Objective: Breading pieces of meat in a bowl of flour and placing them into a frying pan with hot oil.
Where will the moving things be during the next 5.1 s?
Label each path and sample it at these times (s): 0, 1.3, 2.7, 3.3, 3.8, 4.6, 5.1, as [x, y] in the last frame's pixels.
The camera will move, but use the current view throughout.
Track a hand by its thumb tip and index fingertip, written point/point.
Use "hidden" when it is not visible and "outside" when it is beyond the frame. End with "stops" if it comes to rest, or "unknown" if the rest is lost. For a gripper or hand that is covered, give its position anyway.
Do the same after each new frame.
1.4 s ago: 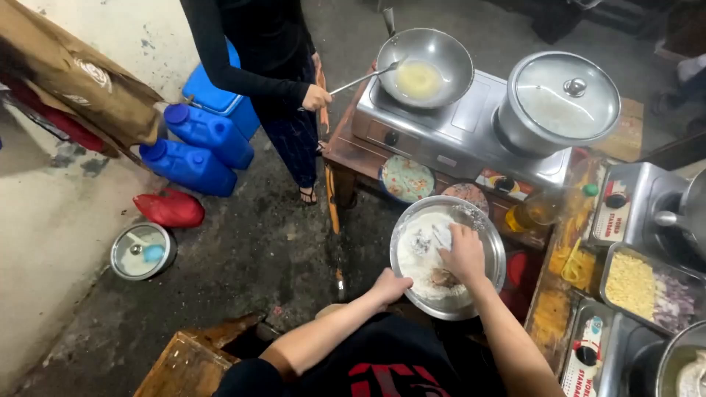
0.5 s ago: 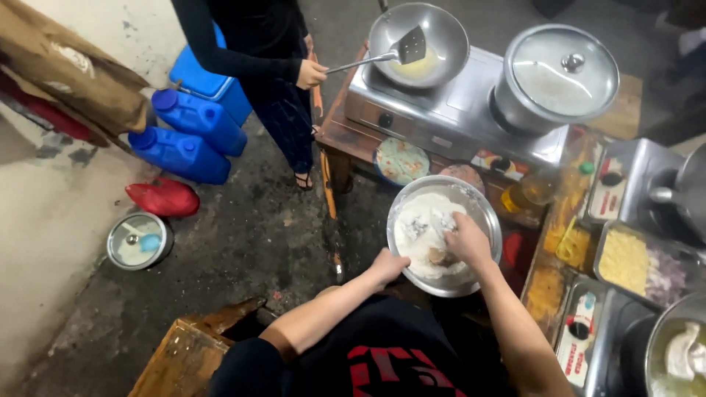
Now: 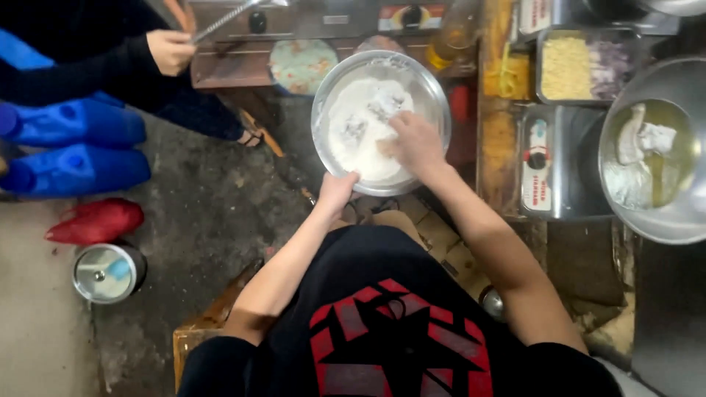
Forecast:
steel bowl of flour: [381, 122] [406, 138] [403, 142] [395, 143] [404, 142] [400, 134] [427, 143]
small floured meat chunk: [353, 132] [380, 145] [372, 135] [376, 144] [376, 141] [397, 133] [431, 160]
thick floured meat chunk: [386, 107] [414, 127] stops
left hand: [367, 168]/[344, 166] [381, 180]/[366, 177] [381, 186]/[359, 182] [379, 183]/[358, 180] [382, 188]/[365, 185] [380, 176]/[361, 176] [402, 186]/[376, 178]
right hand: [393, 143]/[390, 124] [384, 163]/[370, 146] [365, 150]/[372, 123] [379, 162]/[369, 148] [372, 159]/[376, 128] [395, 155]/[389, 138] [425, 176]/[433, 148]

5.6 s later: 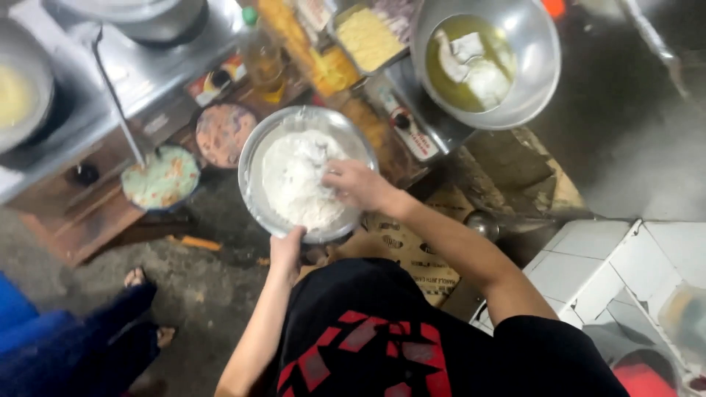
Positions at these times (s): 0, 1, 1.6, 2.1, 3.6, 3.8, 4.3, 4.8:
steel bowl of flour: [308, 174] [344, 164] [343, 158] [360, 157] [352, 169] [344, 166] [332, 174] [318, 174]
small floured meat chunk: [322, 176] [488, 64] [478, 66] [480, 74] stops
thick floured meat chunk: [316, 150] [316, 150] [316, 150] [316, 150] [316, 150] [316, 150] [335, 148] [329, 151]
short meat slice: [336, 179] [336, 179] [336, 179] [371, 179] [336, 167] [320, 180] stops
left hand: [308, 223]/[289, 225] [364, 205]/[338, 213] [356, 213]/[338, 202] [360, 205]/[342, 212] [349, 218]/[327, 219] [341, 217]/[324, 220] [329, 226]/[311, 232] [322, 224]/[303, 228]
right hand: [337, 192]/[321, 183] [495, 74]/[502, 50] [475, 75]/[478, 54] [386, 180]/[370, 178] [363, 179]/[357, 160] [348, 211]/[332, 199] [337, 170]/[328, 142] [331, 172]/[321, 145]

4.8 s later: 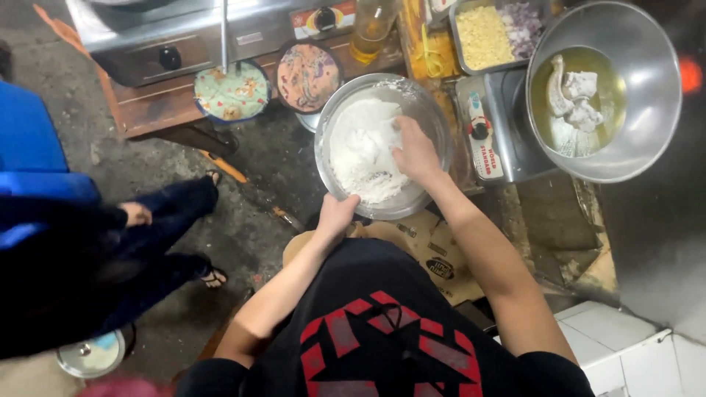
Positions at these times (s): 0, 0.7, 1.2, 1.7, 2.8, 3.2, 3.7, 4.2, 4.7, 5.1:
steel bowl of flour: [383, 147] [391, 150] [385, 151] [392, 157] [400, 154] [396, 156] [408, 141] [380, 140] [373, 135] [372, 130]
thick floured meat chunk: [390, 132] [388, 136] [391, 139] [397, 136] [607, 97] [600, 92] [608, 89] stops
short meat slice: [366, 149] [366, 149] [366, 149] [366, 149] [366, 149] [366, 149] [392, 145] [384, 143] [377, 133] [417, 113]
left hand: [367, 195]/[344, 192] [370, 201]/[349, 196] [367, 199]/[345, 197] [370, 200]/[351, 195] [387, 207]/[376, 193] [390, 203]/[365, 198] [401, 191]/[377, 191] [371, 191]/[346, 192] [365, 187]/[342, 187] [361, 180]/[342, 179]
right hand: [395, 149]/[397, 120] [388, 149]/[391, 123] [393, 161]/[393, 134] [396, 141]/[406, 124] [604, 110]/[628, 94] [597, 101]/[611, 94] [399, 170]/[382, 145] [384, 153]/[375, 132] [391, 145]/[379, 128] [428, 115]/[424, 116]

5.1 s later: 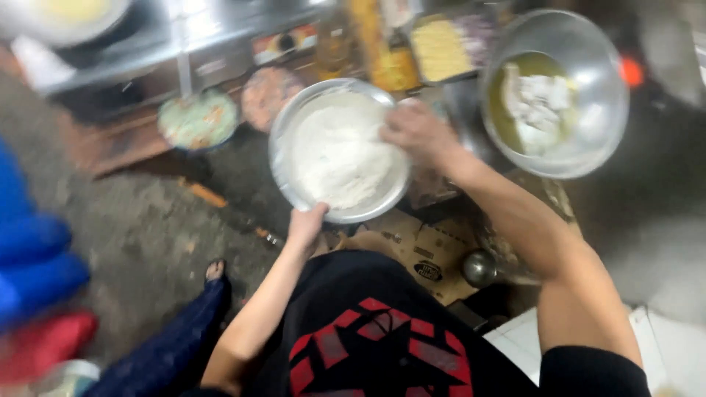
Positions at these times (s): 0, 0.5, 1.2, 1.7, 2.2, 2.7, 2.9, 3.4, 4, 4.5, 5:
steel bowl of flour: [340, 151] [353, 154] [353, 164] [284, 188] [204, 259] [241, 344] [254, 357] [274, 368] [283, 377] [287, 373] [306, 363]
short meat slice: [381, 132] [414, 141] [559, 112] [547, 147] hidden hidden hidden hidden hidden hidden hidden
left hand: [334, 201]/[316, 200] [347, 198]/[321, 197] [354, 220]/[344, 208] [302, 246]/[292, 233] [243, 284]/[244, 290] [291, 325]/[284, 333] [302, 334]/[293, 345] [321, 348]/[317, 351] [331, 357]/[323, 363] [339, 352]/[325, 366] [338, 338]/[357, 320]
right hand: [391, 133]/[387, 135] [419, 158]/[417, 129] [545, 117]/[566, 121] [434, 122]/[433, 94] [220, 227]/[182, 218] [126, 297]/[34, 292] [96, 283]/[6, 271] [143, 310]/[62, 325] [159, 275]/[85, 264] [28, 264]/outside [102, 267]/[44, 272]

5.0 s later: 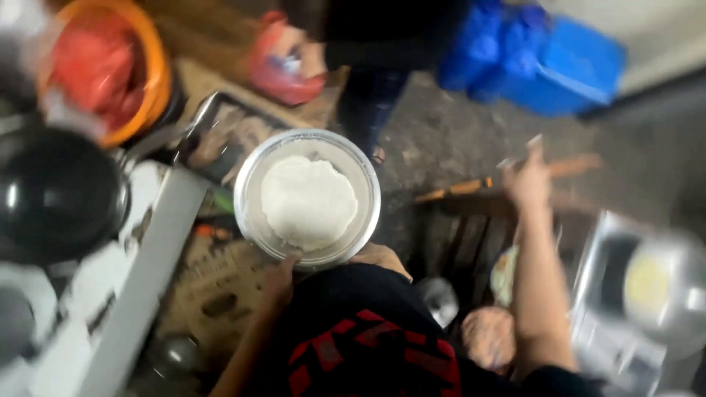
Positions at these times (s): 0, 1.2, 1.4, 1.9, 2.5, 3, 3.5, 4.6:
steel bowl of flour: [308, 198] [212, 277] [221, 277] [208, 263] [224, 257] [235, 235] [219, 255] [225, 252]
small brown meat piece: hidden hidden hidden hidden [182, 129] [139, 219] [128, 246] [128, 246]
left hand: [307, 242]/[297, 259] [232, 325]/[230, 325] [256, 338]/[250, 324] [226, 308]/[223, 302] [245, 301]/[244, 296] [257, 276]/[262, 296] [237, 297]/[235, 304] [239, 290]/[236, 305]
right hand: [504, 167]/[530, 143] [224, 155]/[212, 148] [202, 147]/[208, 145] [232, 152]/[222, 129] [223, 136]/[215, 118] [215, 213]/[204, 200] [222, 168]/[214, 161] [237, 159]/[234, 150]

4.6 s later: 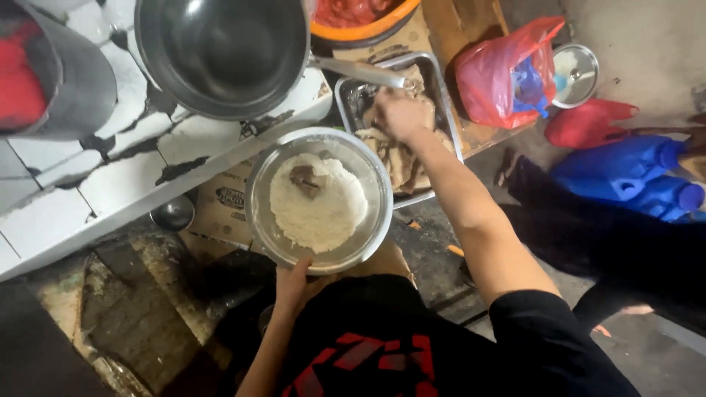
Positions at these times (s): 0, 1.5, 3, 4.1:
steel bowl of flour: [319, 201] [350, 198] [486, 268] [468, 325]
small brown meat piece: [306, 180] [306, 180] [306, 180] [532, 362]
long meat slice: [386, 110] [440, 129] [434, 258] [434, 258]
left hand: [314, 248]/[292, 249] [337, 249]/[317, 250] [439, 268]/[426, 256] [434, 312]/[426, 285]
right hand: [379, 121]/[384, 110] [466, 140]/[453, 127] [434, 281]/[443, 289] [456, 328]/[468, 324]

